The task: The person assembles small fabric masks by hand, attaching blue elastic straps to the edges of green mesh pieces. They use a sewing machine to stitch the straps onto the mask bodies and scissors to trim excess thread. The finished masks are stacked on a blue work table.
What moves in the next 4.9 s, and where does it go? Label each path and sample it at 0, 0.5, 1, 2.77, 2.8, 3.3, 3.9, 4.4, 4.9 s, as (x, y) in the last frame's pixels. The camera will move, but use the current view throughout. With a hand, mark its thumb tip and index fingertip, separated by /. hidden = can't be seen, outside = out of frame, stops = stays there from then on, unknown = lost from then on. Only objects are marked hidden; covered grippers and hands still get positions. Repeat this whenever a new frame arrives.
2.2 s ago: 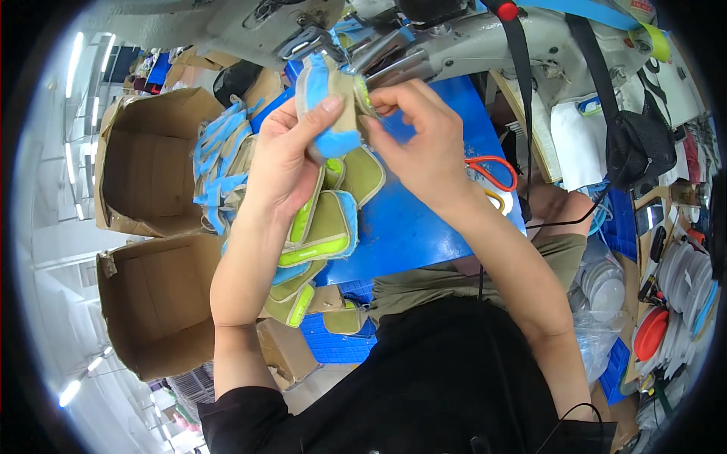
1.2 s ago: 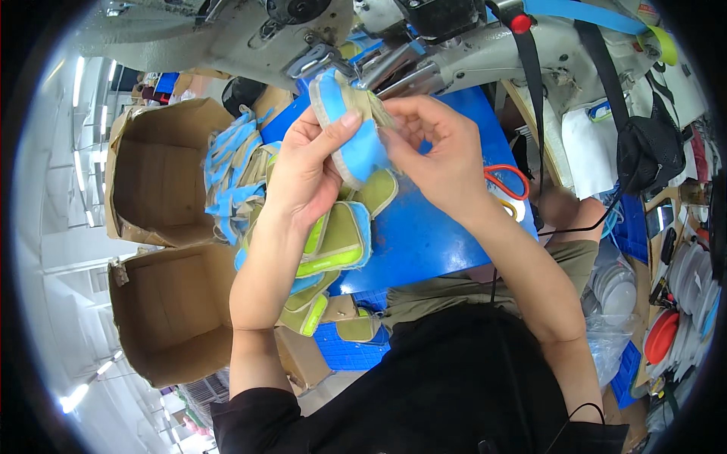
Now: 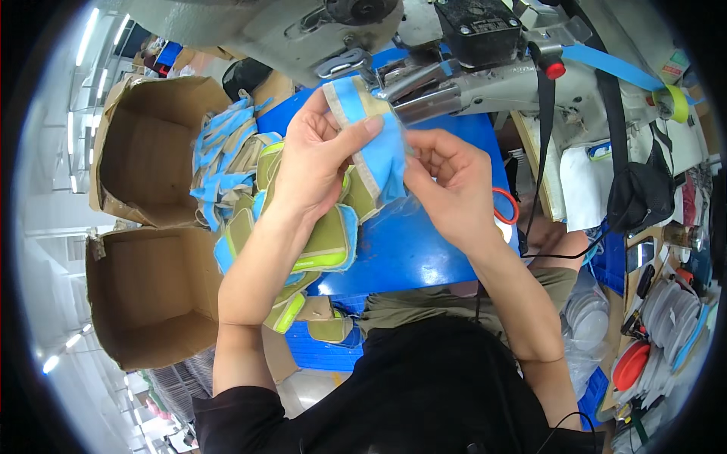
blue and olive fabric pouch-shaped piece: (370, 142) (366, 140) (362, 140) (381, 159) (377, 158) (373, 155) (370, 139) (379, 156) (363, 143)
left hand: (377, 124)/(365, 88) (376, 110)/(364, 81) (377, 108)/(365, 81) (385, 135)/(383, 123) (390, 138)/(387, 123) (397, 138)/(398, 135) (383, 132)/(381, 121) (369, 131)/(375, 122) (373, 115)/(377, 108)
right hand: (400, 161)/(395, 144) (402, 160)/(398, 140) (407, 160)/(403, 136) (401, 164)/(397, 141) (402, 164)/(399, 141) (407, 167)/(403, 143) (398, 151)/(399, 129) (396, 152)/(401, 134) (397, 139)/(401, 125)

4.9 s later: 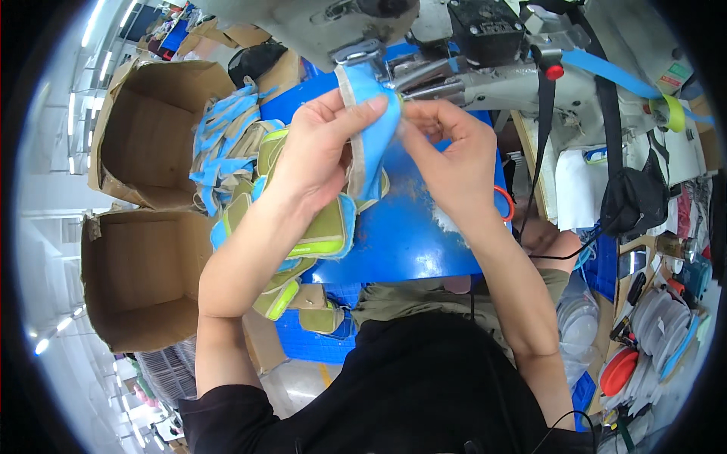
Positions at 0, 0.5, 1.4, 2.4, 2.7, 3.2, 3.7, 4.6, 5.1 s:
blue and olive fabric pouch-shaped piece: (371, 127) (384, 137) (372, 114) (382, 141) (381, 159) (394, 148) (383, 159) stops
left hand: (380, 104)/(383, 98) (359, 110)/(369, 96) (394, 124)/(386, 102) (364, 93)/(368, 79) (350, 77)/(360, 70) (354, 85)/(362, 71) (225, 31)/outside (267, 3)/outside outside
right hand: (401, 129)/(405, 116) (396, 133)/(396, 118) (390, 142)/(400, 122) (392, 138)/(393, 125) (397, 140)/(392, 130) (491, 110)/(491, 103) (505, 140)/(501, 124) (367, 165)/(384, 156) (310, 112)/(316, 103)

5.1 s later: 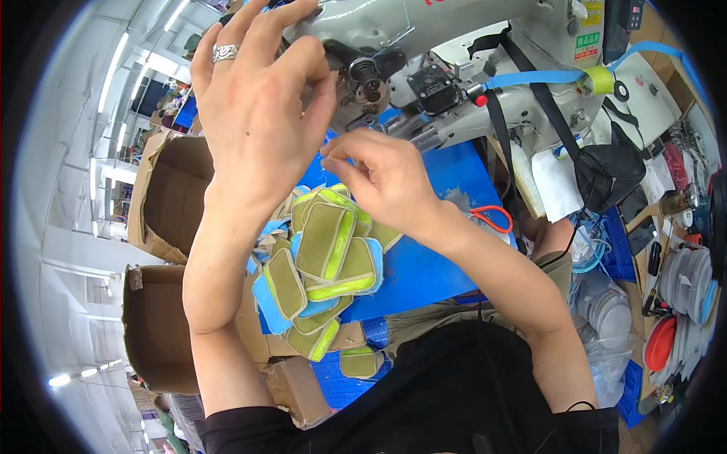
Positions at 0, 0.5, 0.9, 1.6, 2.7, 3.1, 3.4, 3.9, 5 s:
scissors with red and yellow handles: (482, 218) (482, 218) (482, 218) (482, 218) (482, 218) (482, 218) (482, 218) (462, 221) (430, 258)
left hand: (319, 83)/(319, 67) (345, 109)/(317, 120) (336, 102)/(320, 115) (338, 108)/(321, 114) (337, 110)/(330, 117) (331, 115)/(326, 132) (354, 137)/(350, 136) (391, 217)/(403, 208) (374, 209)/(381, 203)
right hand: (338, 166)/(340, 161) (404, 158)/(411, 157) (384, 147)/(390, 145) (389, 173)/(395, 169) (408, 139)/(418, 132) (387, 122)/(391, 130) (373, 149)/(377, 149) (455, 237)/(459, 236) (465, 262)/(408, 264)

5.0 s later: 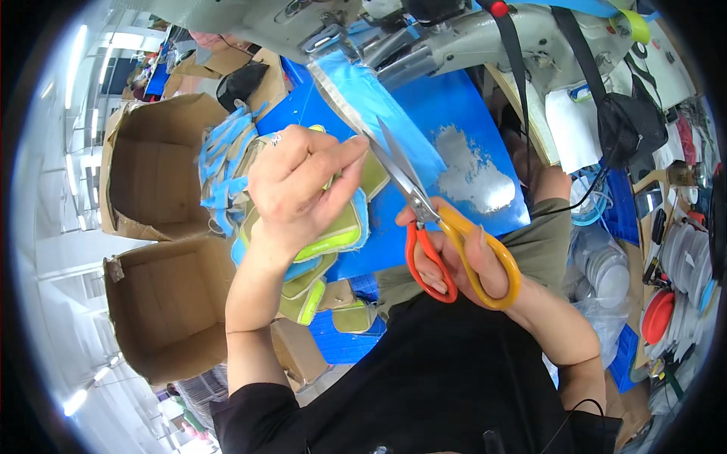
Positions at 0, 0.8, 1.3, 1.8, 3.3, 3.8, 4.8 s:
scissors with red and yellow handles: (432, 221) (392, 233) (395, 225) (468, 213) (458, 208) (452, 201) (452, 201)
left hand: (352, 154)/(360, 146) (305, 153)/(297, 145) (308, 158)/(299, 149) (337, 75)/(333, 68) (354, 71)/(343, 73) (358, 68)/(346, 70) (368, 90)/(356, 78)
right hand: (483, 232)/(400, 224) (463, 253)/(365, 238) (413, 255)/(375, 230) (480, 232)/(483, 201) (475, 216)/(477, 204) (489, 168)/(489, 147) (382, 91)/(381, 81)

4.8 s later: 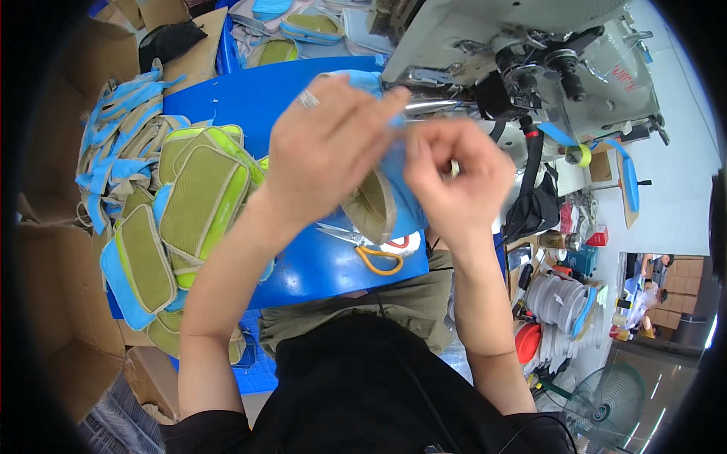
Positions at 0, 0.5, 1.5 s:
left hand: (388, 132)/(395, 118) (427, 198)/(426, 194) (306, 95)/(320, 42)
right hand: (412, 144)/(418, 136) (671, 105)/(673, 108) (603, 153)/(614, 138)

